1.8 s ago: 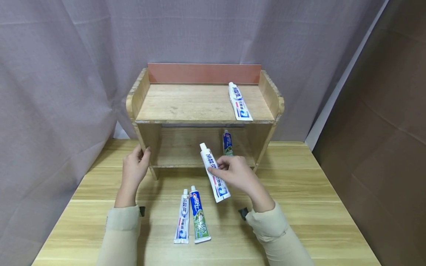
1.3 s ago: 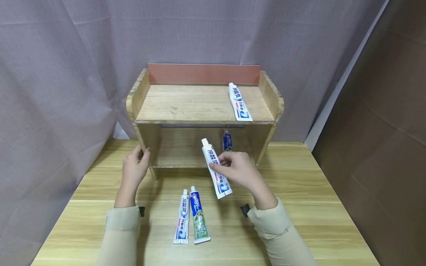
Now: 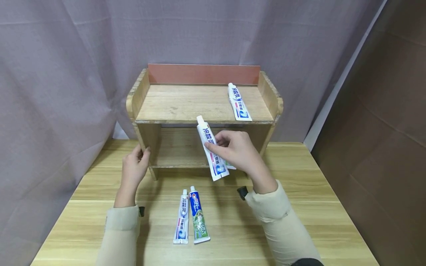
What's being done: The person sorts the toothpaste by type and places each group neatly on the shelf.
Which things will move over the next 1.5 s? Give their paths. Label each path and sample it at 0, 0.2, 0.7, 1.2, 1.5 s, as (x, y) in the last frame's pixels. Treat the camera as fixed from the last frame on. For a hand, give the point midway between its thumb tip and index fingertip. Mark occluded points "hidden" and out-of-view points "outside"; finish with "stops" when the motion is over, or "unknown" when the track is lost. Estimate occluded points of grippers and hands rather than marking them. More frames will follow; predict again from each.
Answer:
white toothpaste tube with blue lettering: (212, 149) (212, 144) (212, 131) (211, 117) (211, 105)
right hand: (216, 145) (216, 140) (216, 129) (215, 113) (215, 100)

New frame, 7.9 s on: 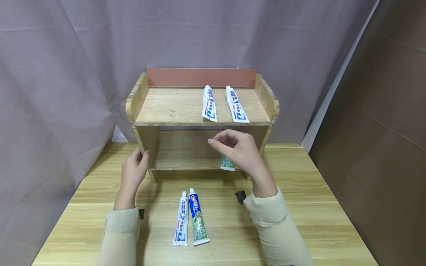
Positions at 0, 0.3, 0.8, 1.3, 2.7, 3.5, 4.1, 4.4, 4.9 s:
right hand: (219, 143) (222, 151) (221, 163) (221, 169) (209, 207) (206, 211) stops

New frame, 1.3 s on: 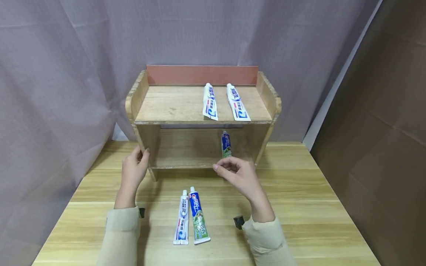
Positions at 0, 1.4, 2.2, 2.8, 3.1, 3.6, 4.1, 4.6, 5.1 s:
blue and green Crest toothpaste tube: (198, 216) (198, 216) (198, 215) (198, 216) (199, 215) (200, 214) (201, 213) (203, 211) (204, 209)
right hand: (222, 167) (210, 206) (207, 210) (206, 211) (206, 211) (207, 211) (208, 211) (210, 209) (211, 207)

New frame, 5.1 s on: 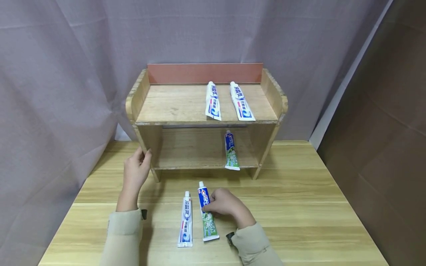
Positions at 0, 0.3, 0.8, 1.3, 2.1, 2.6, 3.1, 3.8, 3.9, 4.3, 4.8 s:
blue and green Crest toothpaste tube: (207, 212) (208, 211) (208, 208) (208, 205) (209, 200) (209, 197) (209, 193) (209, 187) (209, 185) (210, 181) (209, 175)
right hand: (215, 209) (216, 207) (217, 205) (217, 202) (216, 198) (216, 195) (217, 191) (216, 186) (216, 183) (217, 179) (217, 174)

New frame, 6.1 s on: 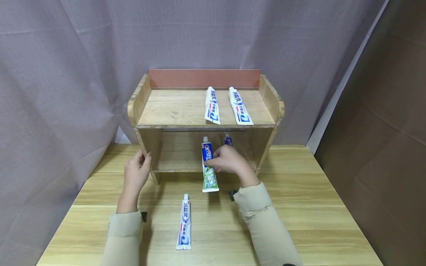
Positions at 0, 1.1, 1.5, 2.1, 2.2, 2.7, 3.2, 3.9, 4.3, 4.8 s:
blue and green Crest toothpaste tube: (209, 166) (209, 159) (209, 157) (208, 153) stops
right hand: (217, 165) (216, 158) (216, 156) (216, 150) (216, 150) (215, 147) (216, 148) (216, 149) (216, 153) (215, 159)

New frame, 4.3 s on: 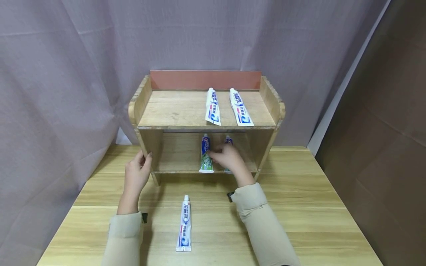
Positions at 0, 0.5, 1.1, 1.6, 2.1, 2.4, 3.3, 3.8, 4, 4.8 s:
right hand: (217, 154) (215, 160) (216, 174) (215, 179) (215, 181) (215, 182) (206, 190) (199, 200) (198, 204) (196, 215)

